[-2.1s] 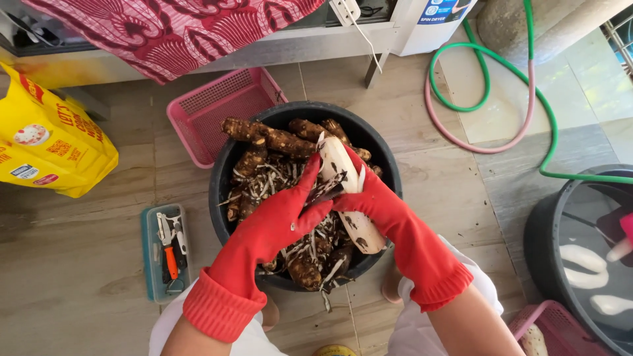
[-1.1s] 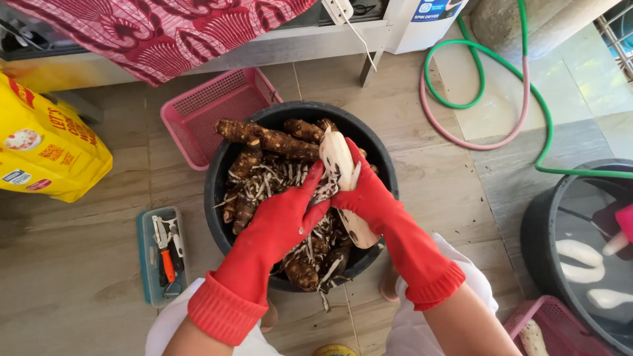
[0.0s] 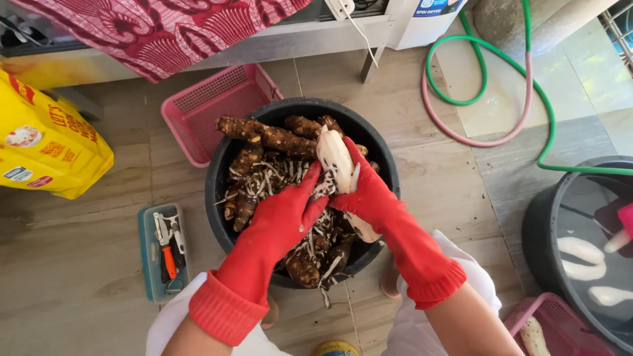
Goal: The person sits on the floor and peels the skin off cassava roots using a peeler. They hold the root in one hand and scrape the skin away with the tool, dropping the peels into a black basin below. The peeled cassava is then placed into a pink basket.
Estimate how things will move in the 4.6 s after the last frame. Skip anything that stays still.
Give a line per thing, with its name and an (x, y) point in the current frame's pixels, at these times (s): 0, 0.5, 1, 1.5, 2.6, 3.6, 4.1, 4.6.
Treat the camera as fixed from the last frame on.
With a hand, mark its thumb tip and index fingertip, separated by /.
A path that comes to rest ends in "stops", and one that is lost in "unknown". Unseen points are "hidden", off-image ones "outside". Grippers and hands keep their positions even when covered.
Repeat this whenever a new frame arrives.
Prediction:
large white peeled cassava root: (346, 185) (345, 185) (343, 188) (346, 188) (336, 200) (342, 199) (337, 198) (344, 194)
yellow-handled peeler: (315, 194) (311, 191) (307, 189) (303, 177) (298, 195) (305, 200) (293, 187) (309, 196)
left hand: (323, 201)/(317, 165) (319, 193)/(316, 169) (316, 197)/(312, 164) (311, 180)/(310, 160) (313, 200)/(308, 154) (320, 214)/(318, 158) (305, 193)/(305, 147) (319, 199)/(319, 155)
right hand: (321, 211)/(340, 143) (321, 208)/(343, 139) (317, 213)/(334, 142) (320, 209)/(335, 153) (311, 220)/(316, 173) (325, 229)/(318, 170) (324, 227)/(316, 173) (320, 223)/(323, 166)

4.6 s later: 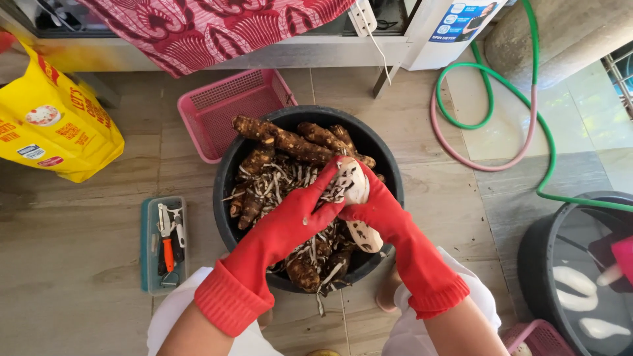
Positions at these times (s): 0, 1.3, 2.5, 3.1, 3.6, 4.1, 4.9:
yellow-handled peeler: (325, 198) (296, 223) (309, 227) (329, 198) (303, 221) (330, 198) (329, 194)
left hand: (336, 201)/(338, 159) (325, 186)/(330, 164) (333, 175)/(333, 165) (339, 210)/(336, 164) (338, 179)/(336, 162) (331, 211)/(343, 176) (334, 207)/(338, 170)
right hand: (331, 226)/(338, 170) (328, 216)/(336, 170) (340, 208)/(349, 159) (353, 152)/(339, 158) (353, 162)/(337, 168) (370, 160)/(350, 174) (370, 160)/(345, 177)

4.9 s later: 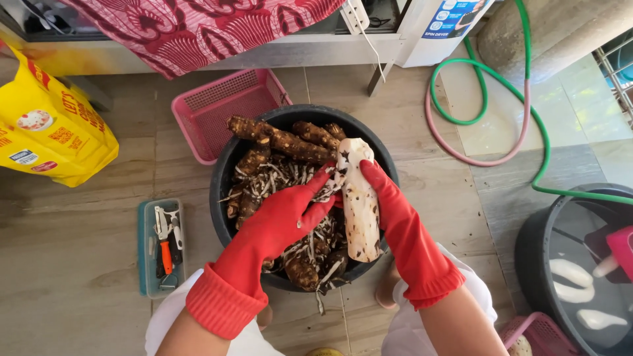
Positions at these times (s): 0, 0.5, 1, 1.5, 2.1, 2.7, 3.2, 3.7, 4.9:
large white peeled cassava root: (360, 200) (354, 200) (354, 204) (350, 212) (356, 216) (351, 210) (345, 201) (311, 238) (315, 282)
yellow-handled peeler: (321, 194) (322, 188) (321, 188) (312, 185) (305, 199) (298, 217) (313, 279) (297, 323) hidden
left hand: (327, 206)/(330, 170) (335, 194)/(334, 160) (333, 192)/(331, 163) (330, 184)/(329, 162) (309, 209)/(317, 175) (308, 164)/(308, 166) (373, 234)/(337, 205) (325, 276)/(318, 261) (343, 325)/(316, 284)
right hand: (361, 158)/(337, 176) (354, 162)/(329, 181) (357, 164)/(335, 181) (359, 170)/(328, 196) (362, 172)/(328, 200) (361, 161)/(319, 191) (362, 175)/(353, 165) (335, 220)/(337, 202) (302, 269)/(330, 225)

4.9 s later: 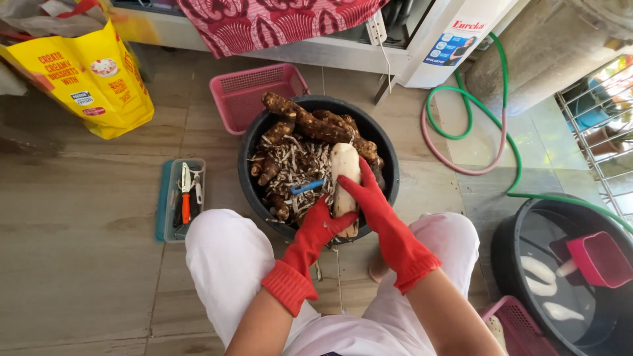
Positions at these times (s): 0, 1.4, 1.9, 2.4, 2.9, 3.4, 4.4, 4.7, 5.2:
large white peeled cassava root: (345, 188) (378, 172) (397, 148) (398, 149) (399, 147) (398, 142) (394, 135) (391, 141) (390, 144)
yellow-handled peeler: hidden (343, 156) (378, 151) (373, 128) (375, 140) (377, 132) (368, 133) (369, 132) (373, 131)
left hand: (370, 207)/(343, 195) (355, 156)/(354, 153) (387, 160)/(382, 148) (382, 131)/(383, 124) (380, 143)/(385, 131) (388, 134)/(392, 124) (371, 135)/(376, 127) (373, 131)/(375, 133) (380, 132)/(381, 128)
right hand: (338, 173)/(357, 153) (394, 158)/(372, 160) (409, 133)/(381, 148) (413, 134)/(378, 146) (417, 131)/(383, 143) (413, 127)/(380, 141) (409, 112)/(371, 130) (407, 127)/(374, 142) (406, 134)/(373, 146)

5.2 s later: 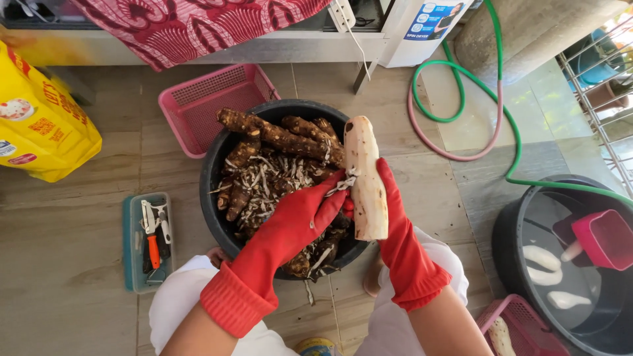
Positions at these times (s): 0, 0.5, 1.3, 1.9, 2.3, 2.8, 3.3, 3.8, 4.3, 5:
large white peeled cassava root: (366, 178) (368, 180) (363, 190) (362, 206) (358, 197) (361, 202) (360, 203) (357, 197) (353, 203) (342, 209)
yellow-handled peeler: (337, 187) (329, 192) (321, 166) (308, 180) (302, 160) (310, 176) (303, 175) (311, 167) (300, 162) (293, 176)
left hand: (344, 194)/(348, 176) (337, 200)/(340, 173) (334, 168)/(334, 142) (324, 188)/(323, 141) (313, 159)/(312, 145) (323, 178)/(325, 137) (313, 179)/(317, 144) (316, 175)/(321, 152) (315, 165)/(319, 147) (310, 179)/(309, 152)
right hand: (384, 164)/(346, 182) (386, 164)/(347, 181) (379, 168)/(346, 190) (375, 180)/(338, 213) (370, 178)/(341, 204) (373, 176)/(345, 210) (374, 177)/(343, 210) (372, 176)/(336, 201) (368, 178)/(330, 204) (340, 198)/(332, 168)

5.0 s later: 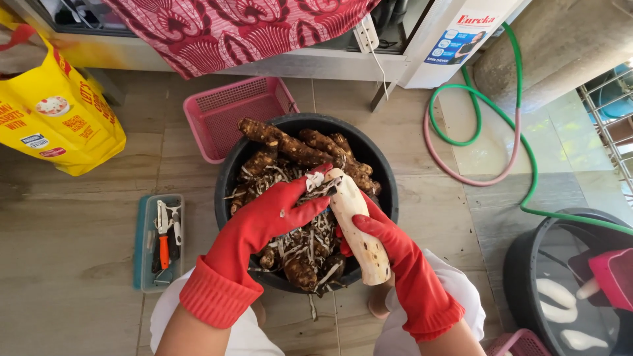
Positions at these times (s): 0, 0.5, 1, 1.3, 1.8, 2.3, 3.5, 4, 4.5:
large white peeled cassava root: (357, 226) (371, 177) (377, 160) (378, 160) (377, 163) (373, 168) (378, 161) (384, 158) (392, 163)
yellow-handled peeler: (314, 191) (341, 192) (365, 193) (362, 182) (357, 183) (345, 163) (334, 221) (340, 233) (366, 205)
left hand: (330, 195)/(329, 168) (348, 184)/(360, 195) (379, 197)/(359, 173) (376, 183)/(363, 160) (369, 187)/(354, 158) (356, 167)/(345, 143) (342, 157)/(352, 193) (380, 202)/(361, 178) (377, 212)/(368, 181)
right hand: (356, 215)/(349, 185) (382, 161)/(354, 165) (384, 143)/(379, 140) (380, 140)/(378, 136) (383, 138)/(377, 131) (379, 142)/(374, 130) (382, 131)/(375, 138) (419, 136)/(376, 133) (410, 134)/(381, 147)

